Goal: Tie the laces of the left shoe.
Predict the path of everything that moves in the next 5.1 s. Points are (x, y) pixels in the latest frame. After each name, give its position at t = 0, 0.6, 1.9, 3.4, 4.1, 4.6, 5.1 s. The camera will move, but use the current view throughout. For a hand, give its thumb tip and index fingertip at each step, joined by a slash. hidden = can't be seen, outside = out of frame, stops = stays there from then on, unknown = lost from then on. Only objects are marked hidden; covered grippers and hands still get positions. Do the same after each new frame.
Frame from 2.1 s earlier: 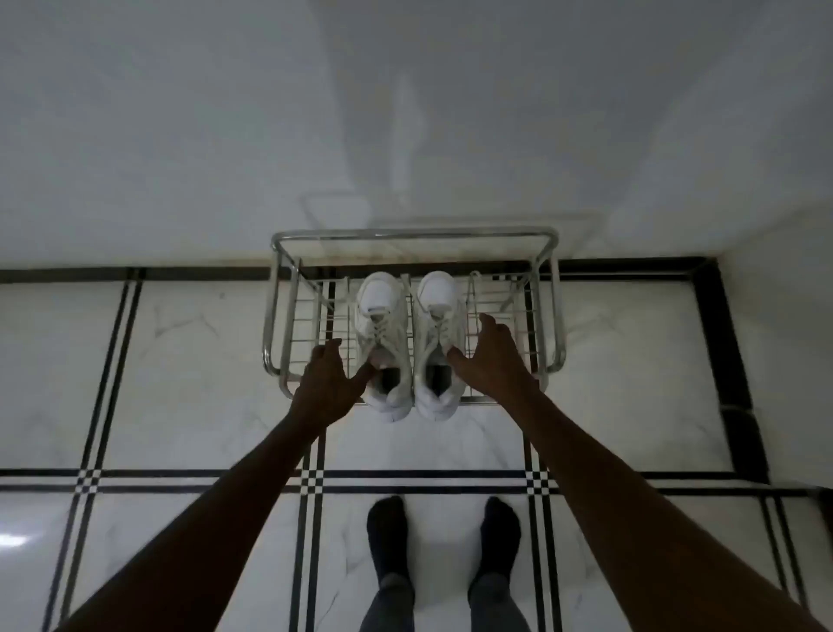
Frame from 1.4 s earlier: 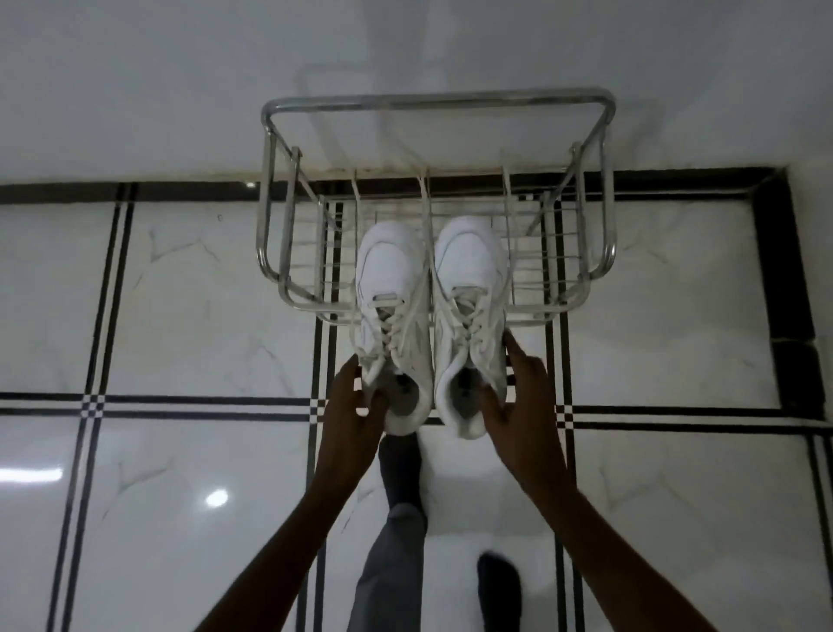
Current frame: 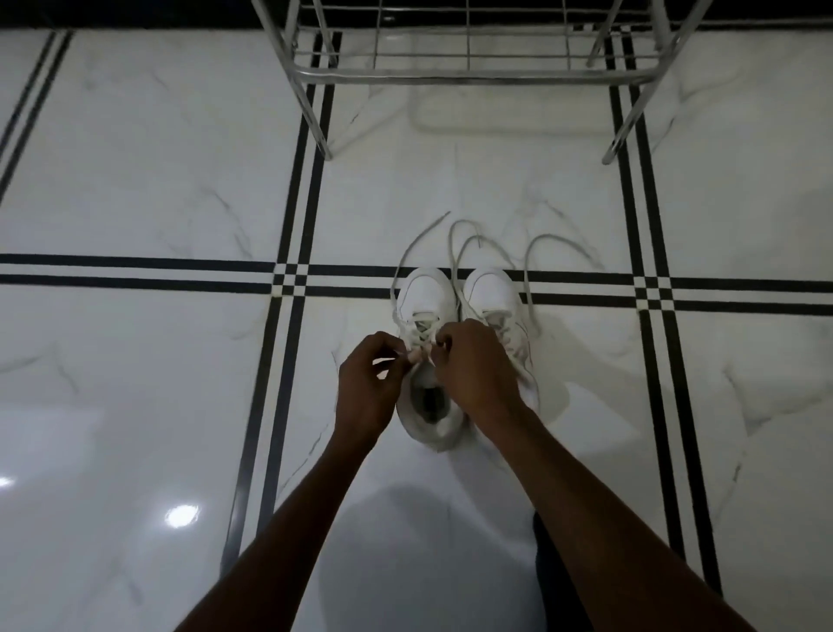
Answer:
left hand: (413, 354)/(406, 356) (385, 344)/(377, 347) (368, 319)/(363, 316) (339, 361)/(360, 354) (337, 323)/(366, 343) (364, 310)/(382, 303) (370, 325)/(365, 306)
right hand: (434, 342)/(438, 351) (419, 328)/(430, 320) (394, 314)/(396, 305) (446, 349)/(436, 357) (422, 312)/(419, 326) (408, 311)/(390, 289) (379, 327)/(374, 321)

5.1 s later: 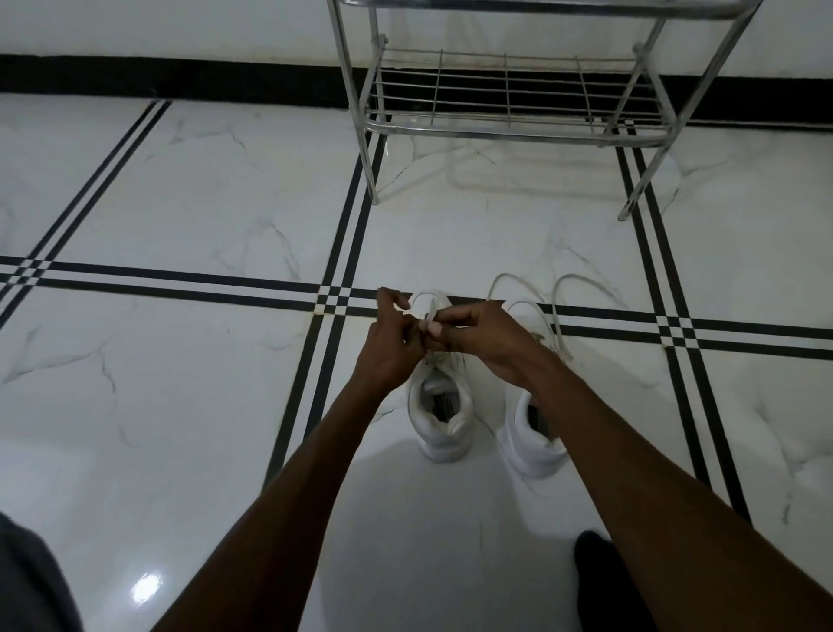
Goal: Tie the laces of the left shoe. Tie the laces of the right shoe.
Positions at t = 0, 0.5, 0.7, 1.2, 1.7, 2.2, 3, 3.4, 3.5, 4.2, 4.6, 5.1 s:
white lace-up sneaker: (440, 375) (440, 375) (440, 375) (440, 375) (440, 375) (440, 375) (440, 375) (440, 375) (440, 375) (392, 370) (384, 362) (384, 362)
left hand: (416, 330)/(412, 313) (411, 341)/(391, 319) (411, 333)/(382, 308) (406, 332)/(417, 328) (364, 368)/(374, 361) (371, 365)/(380, 364) (401, 367)/(409, 351) (375, 368)/(392, 364) (387, 369)/(396, 374) (422, 313)/(428, 322) (549, 377)/(530, 356) (491, 365)/(488, 369)
right hand: (428, 327)/(421, 325) (433, 337)/(433, 332) (441, 338)/(436, 334) (450, 334)/(457, 330) (492, 346)/(500, 337) (488, 349)/(496, 336) (465, 363)/(451, 338) (482, 362)/(481, 371) (469, 364)/(471, 366) (513, 337)/(506, 337) (552, 367)/(559, 378) (510, 363)/(517, 365)

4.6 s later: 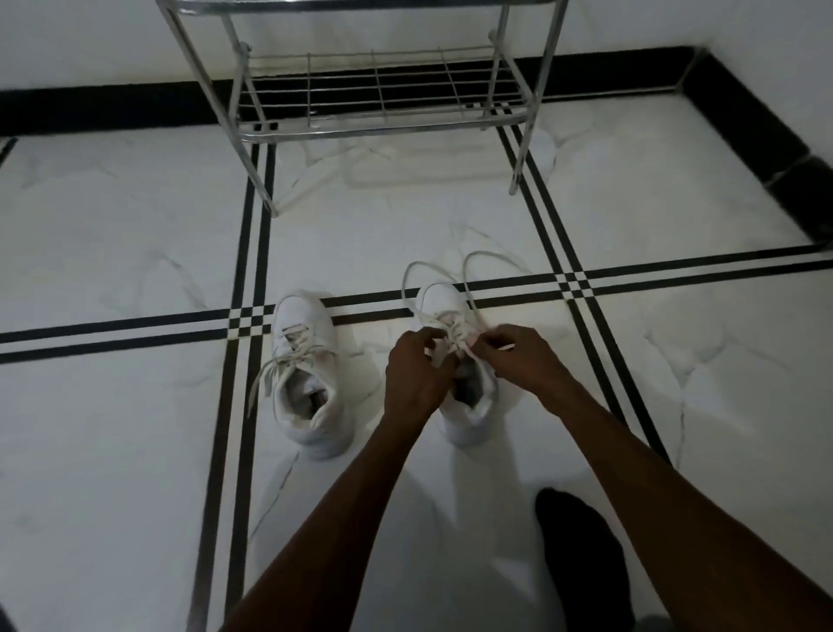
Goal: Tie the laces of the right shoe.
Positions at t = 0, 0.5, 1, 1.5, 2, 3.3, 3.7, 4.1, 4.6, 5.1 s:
left hand: (464, 349)/(446, 334) (410, 350)/(408, 355) (391, 322)/(400, 337) (385, 305)/(394, 332) (381, 324)/(374, 292) (378, 356)/(394, 359) (350, 379)/(371, 363) (387, 358)/(396, 353) (388, 359)/(384, 375) (385, 312)/(406, 323)
right hand: (466, 340)/(476, 349) (428, 344)/(435, 345) (424, 316)/(419, 320) (389, 333)/(398, 342) (418, 320)/(421, 310) (445, 360)/(430, 347) (473, 352)/(461, 344) (446, 354)/(442, 349) (452, 355)/(455, 361) (444, 302)/(428, 302)

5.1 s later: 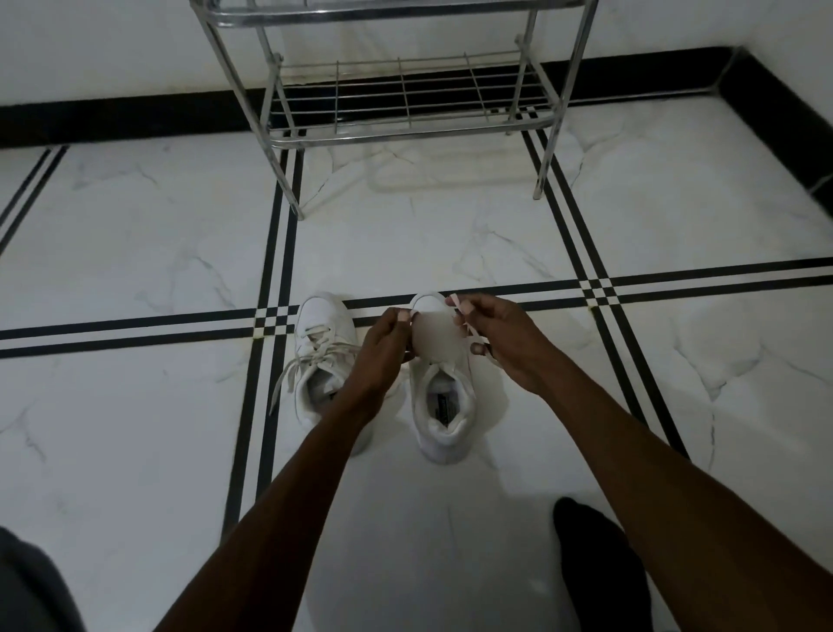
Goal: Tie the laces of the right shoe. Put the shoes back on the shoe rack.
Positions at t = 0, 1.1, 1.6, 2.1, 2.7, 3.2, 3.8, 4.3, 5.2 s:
white lace-up sneaker: (327, 370) (327, 370) (327, 370) (327, 370) (327, 370) (327, 370) (327, 370) (329, 375) (375, 290)
white lace-up sneaker: (440, 377) (440, 377) (440, 377) (440, 377) (440, 377) (440, 377) (440, 377) (435, 377) (447, 270)
left hand: (405, 315)/(425, 326) (422, 335)/(407, 305) (411, 330)/(423, 315) (400, 340)/(414, 336) (354, 383)/(376, 371) (409, 365)/(417, 354) (389, 388)/(401, 371) (328, 332)/(302, 340) (357, 314)/(342, 282)
right hand: (464, 306)/(448, 305) (438, 321)/(433, 319) (437, 333)/(441, 328) (469, 338)/(474, 338) (502, 369)/(507, 371) (466, 353)/(458, 354) (490, 368)/(481, 375) (443, 393)/(453, 372) (460, 294)/(470, 298)

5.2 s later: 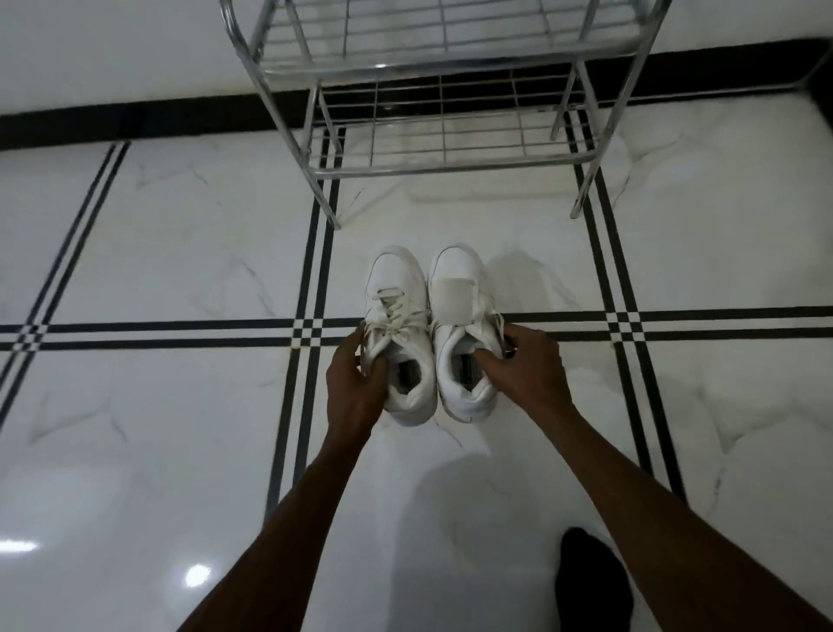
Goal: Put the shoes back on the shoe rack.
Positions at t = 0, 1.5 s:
white lace-up sneaker: (398, 335) outside
white lace-up sneaker: (463, 334) outside
left hand: (380, 359)/(368, 326) outside
right hand: (475, 350)/(485, 350) outside

